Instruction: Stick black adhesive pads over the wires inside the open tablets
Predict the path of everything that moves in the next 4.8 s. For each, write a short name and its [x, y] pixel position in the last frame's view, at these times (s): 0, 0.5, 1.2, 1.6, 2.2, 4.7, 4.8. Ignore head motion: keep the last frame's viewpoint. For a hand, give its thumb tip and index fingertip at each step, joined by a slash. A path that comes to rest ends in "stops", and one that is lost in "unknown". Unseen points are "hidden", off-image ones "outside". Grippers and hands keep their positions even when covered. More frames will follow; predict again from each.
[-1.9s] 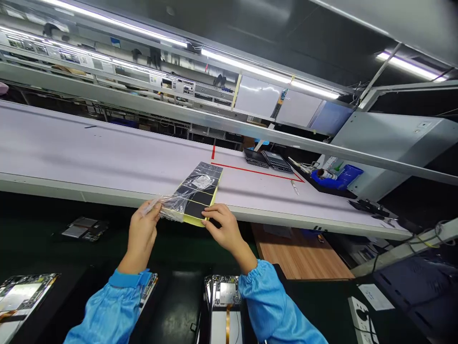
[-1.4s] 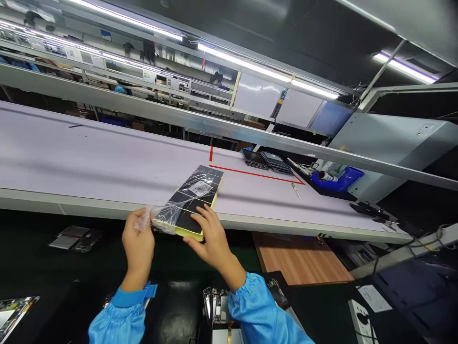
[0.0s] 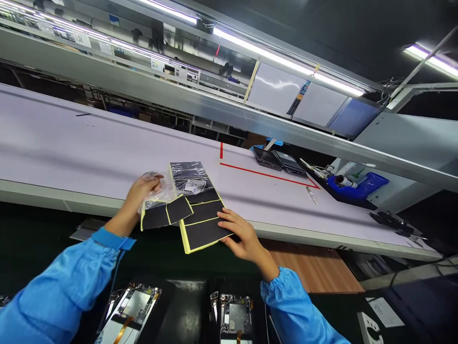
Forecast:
stack of black pad sheets on yellow backing: [198, 204] [196, 204] [191, 199] [183, 198] stops
clear plastic wrapper: [166, 187] [160, 204] [160, 204] [160, 204] [163, 192] [166, 178] [166, 178]
small two-pad sheet with yellow backing: [167, 213] [171, 208] [174, 232] [177, 264] [198, 246] outside outside
four-pad sheet with yellow backing: hidden hidden hidden hidden hidden [200, 326] [216, 339]
left hand: [157, 167]/[160, 174] [150, 231]/[163, 218] [144, 247]/[154, 244] [143, 304]/[155, 295] [174, 185]/[168, 189] outside outside
right hand: [222, 239]/[218, 226] [216, 239]/[212, 224] [200, 240]/[197, 225] [188, 295]/[191, 239] [198, 260]/[185, 223] outside outside

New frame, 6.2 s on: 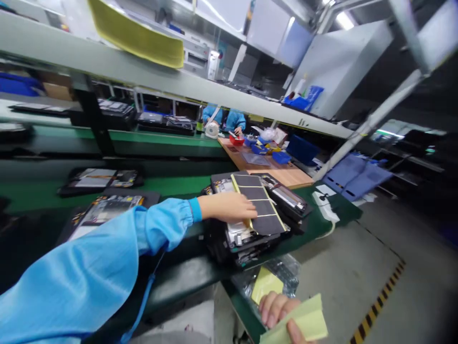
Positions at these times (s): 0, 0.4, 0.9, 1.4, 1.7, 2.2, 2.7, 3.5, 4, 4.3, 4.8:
small two-pad sheet with yellow backing: hidden [178, 289] [99, 324] [87, 309] [85, 300] [92, 303] [94, 295] [103, 293] [118, 290] [126, 287] [142, 278]
left hand: [248, 217]/[252, 218] outside/[104, 317] [44, 324]/[69, 301] [74, 339]/outside [65, 305]/[69, 328] [77, 300]/[74, 328] [75, 305]/[62, 343] [82, 301]/[70, 336] [93, 300]/[81, 335] [106, 292]/[92, 327] [126, 286]/[113, 315]

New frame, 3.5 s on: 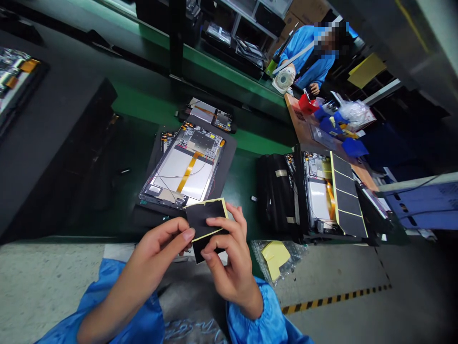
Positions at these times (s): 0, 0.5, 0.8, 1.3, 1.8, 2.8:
small two-pad sheet with yellow backing: [208, 228] [218, 231] [223, 232] [230, 229] [237, 230] [251, 240]
left hand: [194, 228]/[184, 248] [206, 233]/[194, 252] [215, 230]/[201, 250] [229, 232]/[214, 248] [239, 227]/[227, 241] [256, 223]/[240, 237]
right hand: [211, 247]/[204, 253] [217, 245]/[200, 250] [228, 249]/[210, 256] [238, 242]/[229, 245] [247, 242]/[237, 241] [273, 255]/[263, 261]

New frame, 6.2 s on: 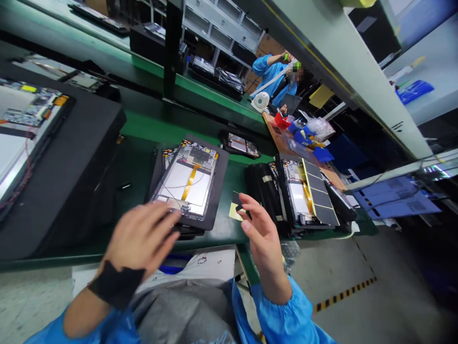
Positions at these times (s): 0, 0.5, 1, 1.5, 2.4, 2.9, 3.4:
small black adhesive strip: [240, 207] [237, 194] [242, 203] [236, 194] [209, 192] hidden hidden
left hand: [176, 229]/[186, 212] [169, 217]/[172, 198] [161, 223]/[173, 213] [204, 220]/[211, 216] [176, 221]/[192, 214] [180, 222]/[195, 213] [181, 221]/[196, 215]
right hand: [240, 219]/[239, 208] [225, 215]/[239, 196] [225, 225]/[244, 205] [223, 214]/[238, 194] [199, 216]/[208, 187] [196, 217]/[206, 174] [196, 215]/[207, 174]

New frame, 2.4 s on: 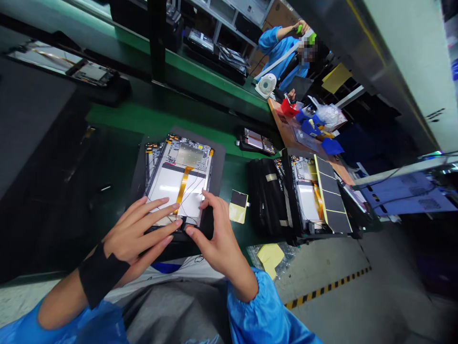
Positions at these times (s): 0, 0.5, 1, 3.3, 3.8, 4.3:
open tablet with orange ribbon on black foam: [258, 141] [258, 141] [258, 141] hidden hidden [445, 206]
right hand: [189, 227]/[200, 193] [186, 227]/[198, 175] [186, 226]/[199, 176] unknown

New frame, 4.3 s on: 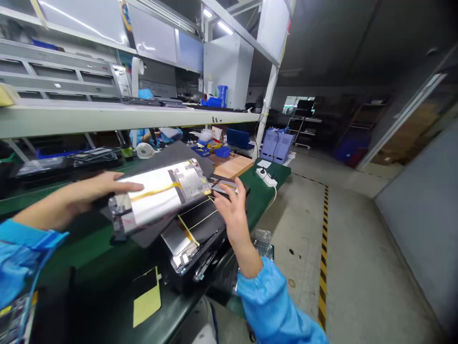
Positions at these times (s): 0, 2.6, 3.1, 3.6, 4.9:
right hand: [217, 200]/[236, 179] outside/[11, 209] [57, 301]/[80, 263] outside outside

